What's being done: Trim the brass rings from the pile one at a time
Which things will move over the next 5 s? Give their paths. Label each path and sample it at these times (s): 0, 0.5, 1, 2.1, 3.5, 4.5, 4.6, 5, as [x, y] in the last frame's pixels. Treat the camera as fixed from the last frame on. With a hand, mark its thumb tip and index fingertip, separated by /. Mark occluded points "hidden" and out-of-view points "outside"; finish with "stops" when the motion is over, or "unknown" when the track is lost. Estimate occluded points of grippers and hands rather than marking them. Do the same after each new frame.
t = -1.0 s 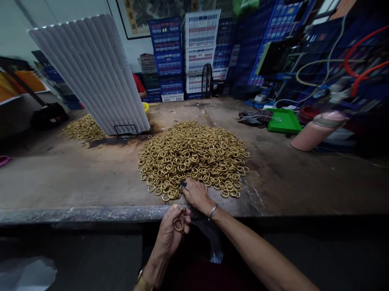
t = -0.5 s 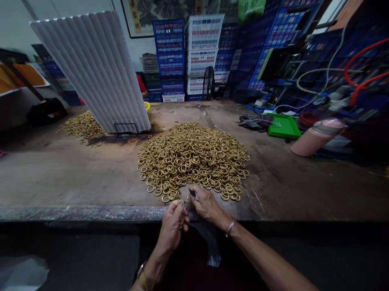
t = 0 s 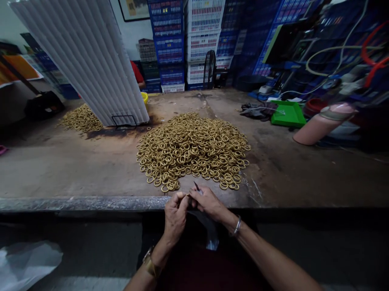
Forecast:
small dark trimming snips: [198, 188] [201, 187] [191, 200] [193, 182] [193, 197] [190, 178] [196, 180] [203, 181]
brass ring: hidden hidden hidden [184, 187] [188, 196] hidden hidden hidden
left hand: [189, 196]/[192, 200] [188, 196]/[188, 202] [187, 197]/[187, 203] [176, 192]/[177, 192] [188, 193]/[189, 201] [177, 196]/[178, 199] [178, 191]/[179, 192] [189, 184]/[191, 190]
right hand: [190, 190]/[191, 196] [193, 190]/[193, 195] [194, 201]/[190, 201] [186, 183]/[185, 185] [195, 200]/[192, 201] [186, 180]/[186, 181] [189, 180]/[189, 183] [192, 182]/[194, 185]

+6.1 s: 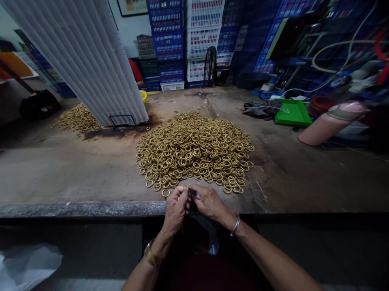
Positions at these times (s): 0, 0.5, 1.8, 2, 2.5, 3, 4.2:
small dark trimming snips: [194, 194] [199, 181] [197, 194] [200, 193] [200, 191] [202, 192] [178, 186]
left hand: [187, 190]/[188, 195] [185, 190]/[187, 194] [186, 197]/[186, 196] [186, 198]/[185, 200] [189, 200]/[190, 203] [188, 200]/[187, 203] [203, 241]/[204, 235]
right hand: [195, 195]/[192, 197] [198, 185]/[195, 187] [191, 196]/[189, 197] [191, 193]/[190, 195] [191, 192]/[193, 197] [195, 192]/[195, 198] [182, 190]/[181, 186]

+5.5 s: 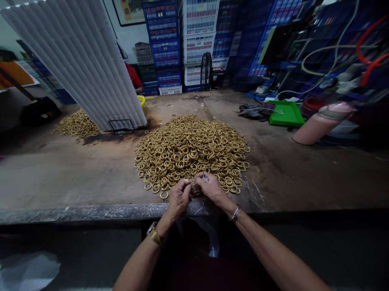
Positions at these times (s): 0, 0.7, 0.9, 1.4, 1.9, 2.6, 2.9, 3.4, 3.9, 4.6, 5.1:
small dark trimming snips: [205, 179] [203, 177] [200, 188] [203, 184] [193, 188] [199, 190] [199, 187] [191, 198] [187, 184] [193, 175] [203, 174]
brass ring: [193, 182] [193, 189] [193, 193] [190, 195] [175, 200] hidden hidden hidden [177, 222] [170, 210] hidden
brass ring: hidden hidden hidden [194, 194] [191, 196] [188, 198] [187, 197] [182, 199] [178, 207] hidden hidden
left hand: [191, 185]/[196, 185] [191, 188]/[193, 191] [192, 189]/[192, 193] [189, 195]/[190, 198] [173, 193]/[176, 198] [188, 195]/[189, 201] [185, 194]/[189, 199] [182, 193]/[184, 199] [180, 202]/[182, 208] [172, 192]/[174, 198] [184, 183]/[185, 179]
right hand: [195, 179]/[195, 181] [194, 180]/[196, 188] [197, 189]/[195, 192] [202, 188]/[199, 186] [194, 193]/[193, 188] [190, 189]/[191, 195] [191, 189]/[191, 194] [193, 201]/[188, 203] [188, 187]/[185, 185] [186, 176]/[185, 178] [195, 176]/[196, 178]

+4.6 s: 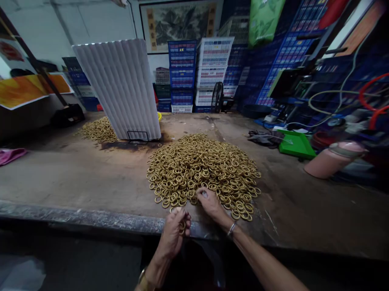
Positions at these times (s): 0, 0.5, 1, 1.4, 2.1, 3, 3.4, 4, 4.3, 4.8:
small dark trimming snips: [204, 194] [214, 194] [213, 192] [208, 198] [208, 196] [210, 196] [205, 195] [205, 199] [205, 197] [206, 196]
brass ring: hidden hidden hidden hidden hidden [204, 204] [196, 200] [196, 201] [196, 201] [196, 205]
left hand: [185, 209]/[186, 215] [197, 201]/[198, 197] [203, 201]/[206, 199] [202, 197]/[202, 200] [200, 197]/[199, 204] [198, 198]/[197, 203] [193, 195]/[193, 202] [196, 201]/[194, 201] [196, 200]/[194, 204] [195, 204]/[196, 205]
right hand: [197, 194]/[196, 196] [206, 195]/[207, 197] [204, 195]/[205, 196] [202, 196]/[201, 200] [198, 195]/[199, 201] [207, 197]/[204, 200] [195, 197]/[196, 204] [197, 198]/[195, 199] [197, 196]/[195, 197] [196, 199]/[196, 201]

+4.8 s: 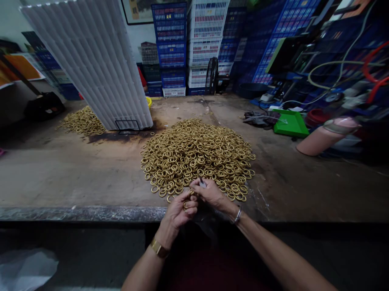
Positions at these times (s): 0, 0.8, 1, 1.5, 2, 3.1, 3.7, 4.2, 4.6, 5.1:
small dark trimming snips: [202, 183] [196, 195] [196, 195] [198, 188] [192, 185] [205, 193] [204, 190] [196, 200] [205, 187] [199, 186]
brass ring: [193, 192] [191, 192] [190, 194] [190, 207] [187, 209] hidden hidden hidden hidden hidden
handful of brass rings: [186, 205] [185, 208] [185, 209] [183, 220] [181, 217] hidden hidden hidden [186, 219] [185, 217]
brass ring: hidden hidden hidden [192, 191] [190, 190] [195, 198] [195, 196] [191, 199] [191, 204] hidden
left hand: [192, 191]/[192, 193] [190, 192]/[190, 195] [190, 192]/[190, 196] [188, 208]/[189, 207] [185, 204]/[187, 201] [194, 198]/[194, 204] [194, 197]/[194, 203] [195, 197]/[193, 205] [190, 199]/[191, 205] [190, 199]/[191, 201]
right hand: [192, 187]/[192, 189] [201, 196]/[196, 198] [200, 195]/[196, 196] [197, 189]/[196, 188] [195, 190]/[193, 188] [196, 192]/[197, 198] [197, 190]/[197, 196] [199, 203]/[195, 204] [204, 188]/[203, 188] [201, 190]/[200, 186]

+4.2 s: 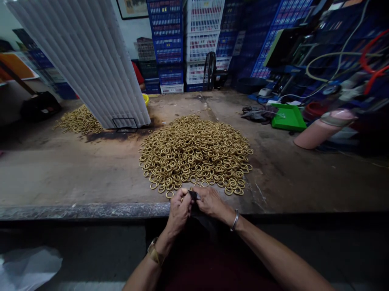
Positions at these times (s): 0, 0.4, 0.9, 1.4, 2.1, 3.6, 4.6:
small dark trimming snips: [194, 196] [203, 182] [197, 181] [204, 184] [202, 189] [198, 189] [204, 182]
brass ring: hidden [197, 184] [196, 188] [195, 192] [192, 192] [195, 197] hidden
left hand: [192, 192]/[191, 200] [188, 194]/[189, 200] [188, 194]/[188, 196] [195, 196]/[196, 188] [193, 192]/[193, 199] [193, 198]/[193, 205] [188, 189]/[187, 185]
right hand: [197, 198]/[193, 199] [202, 184]/[201, 183] [199, 186]/[198, 182] [197, 190]/[199, 190] [194, 190]/[196, 194] [201, 193]/[196, 193] [195, 187]/[199, 189]

